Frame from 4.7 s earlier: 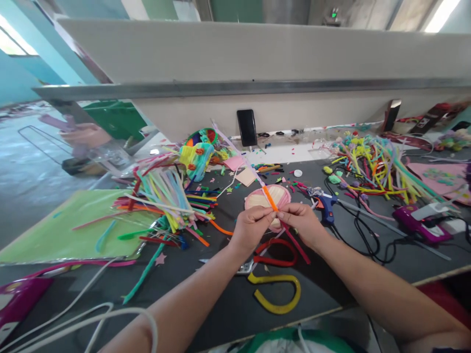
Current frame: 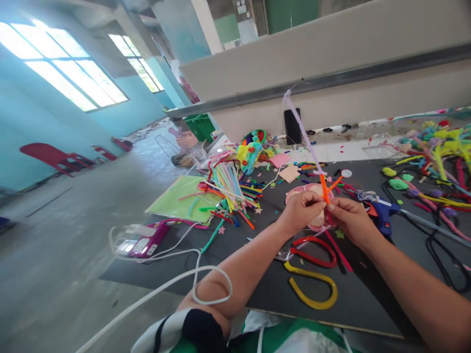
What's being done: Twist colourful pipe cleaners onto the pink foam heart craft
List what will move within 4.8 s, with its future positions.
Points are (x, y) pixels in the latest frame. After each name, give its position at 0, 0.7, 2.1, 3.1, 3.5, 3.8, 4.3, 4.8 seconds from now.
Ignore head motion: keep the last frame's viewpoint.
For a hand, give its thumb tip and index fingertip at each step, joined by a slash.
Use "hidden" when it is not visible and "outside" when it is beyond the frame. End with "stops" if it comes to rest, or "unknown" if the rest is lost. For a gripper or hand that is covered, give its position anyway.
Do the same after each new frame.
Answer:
lavender pipe cleaner stem: (305, 135) (325, 138) (402, 143) (384, 152) (352, 141) (340, 148) (338, 150) (331, 152)
orange pipe cleaner: (327, 191) (325, 196) (332, 201) (331, 206) (332, 206) (331, 207) (329, 209) (329, 214)
left hand: (326, 205)/(326, 208) (320, 208)/(321, 213) (328, 210)/(326, 209) (316, 203)/(321, 201) (333, 214)/(332, 221) (332, 221)/(329, 223) (330, 224)/(326, 223) (331, 229)/(326, 226)
right hand: (327, 207)/(328, 215) (327, 207)/(323, 202) (335, 200)/(334, 200) (338, 200)/(340, 200) (330, 211)/(330, 210) (326, 215)/(326, 215) (326, 218)/(322, 213) (326, 223)/(323, 218)

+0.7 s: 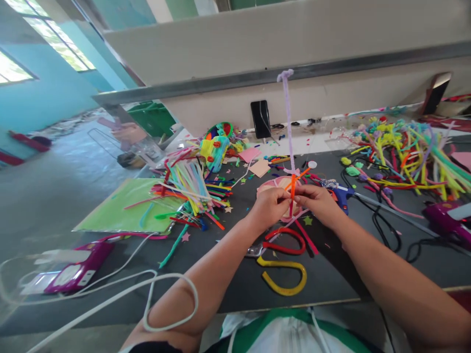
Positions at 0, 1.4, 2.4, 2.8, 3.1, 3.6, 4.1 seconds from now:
lavender pipe cleaner stem: (289, 129) (354, 133) (340, 142) (313, 132) (304, 140) (301, 141) (296, 144)
orange pipe cleaner: (293, 187) (299, 192) (299, 196) (299, 197) (299, 198) (297, 200) (297, 204)
left hand: (289, 200)/(290, 204) (296, 201)/(294, 200) (285, 196)/(290, 193) (300, 204)/(300, 210) (299, 211)/(297, 213) (297, 214)/(295, 214) (299, 219)/(295, 216)
right hand: (294, 198)/(291, 193) (302, 190)/(302, 191) (305, 190)/(306, 190) (297, 202)/(298, 201) (295, 206)/(295, 206) (294, 208)/(291, 204) (294, 214)/(292, 209)

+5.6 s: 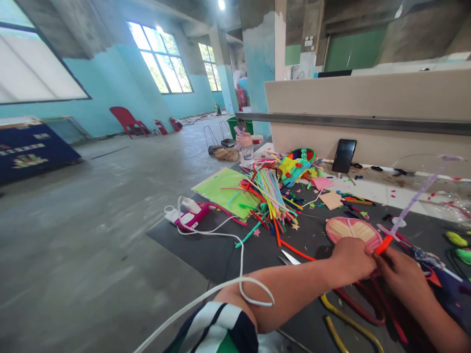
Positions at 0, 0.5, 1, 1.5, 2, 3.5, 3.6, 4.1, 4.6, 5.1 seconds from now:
lavender pipe cleaner stem: (417, 199) (428, 201) (436, 201) (443, 202) (433, 200) (442, 208) (440, 206) (426, 193) (420, 195) (437, 199)
orange pipe cleaner: (380, 249) (387, 248) (391, 250) (394, 249) (387, 247) (400, 252) (398, 252) (393, 248) (396, 251) (401, 250)
left hand: (378, 265)/(371, 265) (382, 261)/(373, 257) (385, 265)/(378, 263) (385, 263)/(384, 262) (381, 259)/(380, 262) (398, 265)/(383, 263) (398, 267)/(383, 264) (393, 268)/(380, 268) (401, 265)/(385, 264) (401, 265)/(383, 264)

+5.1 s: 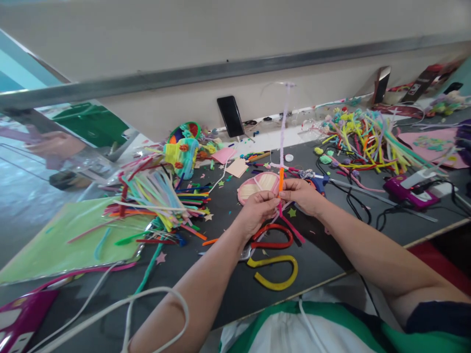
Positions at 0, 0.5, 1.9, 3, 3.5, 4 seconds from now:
lavender pipe cleaner stem: (283, 129) (280, 132) (294, 134) (288, 129) (304, 134) (302, 131)
orange pipe cleaner: (280, 186) (282, 186) (283, 186) (278, 188) (282, 188) (280, 197)
left hand: (281, 200)/(274, 205) (282, 201)/(275, 204) (284, 201)/(279, 205) (282, 201)/(279, 206) (278, 200)/(278, 200) (280, 206)/(284, 197)

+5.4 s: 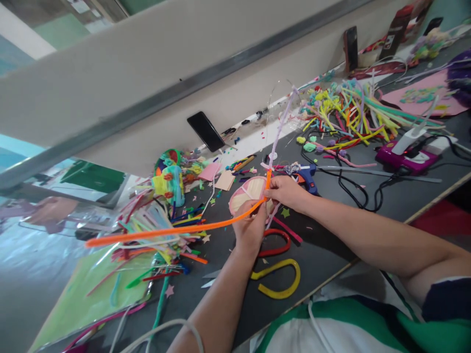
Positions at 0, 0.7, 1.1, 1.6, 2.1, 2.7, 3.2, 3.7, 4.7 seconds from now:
lavender pipe cleaner stem: (279, 131) (267, 134) (258, 132) (275, 133) (274, 137) (249, 134) (261, 135) (248, 137) (264, 137)
orange pipe cleaner: (243, 216) (282, 230) (240, 207) (242, 206) (249, 205) (237, 213) (242, 207) (240, 230) (247, 233)
left hand: (266, 204)/(266, 203) (266, 208)/(268, 207) (260, 201)/(261, 205) (264, 201)/(263, 203) (263, 204)/(263, 208) (268, 206)/(267, 210) (266, 205)/(263, 209) (268, 205)/(268, 211) (270, 209)/(273, 211)
right hand: (264, 193)/(267, 197) (264, 193)/(269, 197) (260, 195)/(258, 195) (260, 194)/(268, 197) (260, 197)/(260, 199) (262, 197)/(269, 199) (259, 197)/(264, 199) (259, 196)/(266, 198) (265, 178)/(265, 184)

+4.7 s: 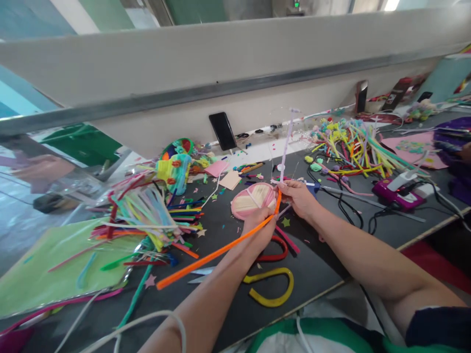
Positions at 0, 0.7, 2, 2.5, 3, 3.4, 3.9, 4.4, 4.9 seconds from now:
lavender pipe cleaner stem: (286, 149) (284, 151) (276, 145) (278, 140) (286, 152) (284, 149) (277, 144) (276, 145) (231, 133)
orange pipe cleaner: (250, 233) (250, 231) (241, 219) (234, 214) (242, 232) (242, 232) (237, 221) (245, 237) (216, 216)
left hand: (276, 215)/(277, 217) (278, 218)/(279, 220) (271, 209)/(271, 213) (270, 207)/(269, 211) (270, 210)/(271, 218) (270, 210)/(271, 218) (269, 209)/(269, 214) (268, 209)/(269, 218) (250, 198)/(250, 200)
right hand: (279, 185)/(275, 190) (279, 184)/(276, 190) (270, 203)/(274, 205) (265, 204)/(265, 202) (266, 205)/(273, 207) (265, 204)/(274, 208) (266, 205)/(273, 206) (266, 205)/(271, 207) (271, 207)/(277, 215)

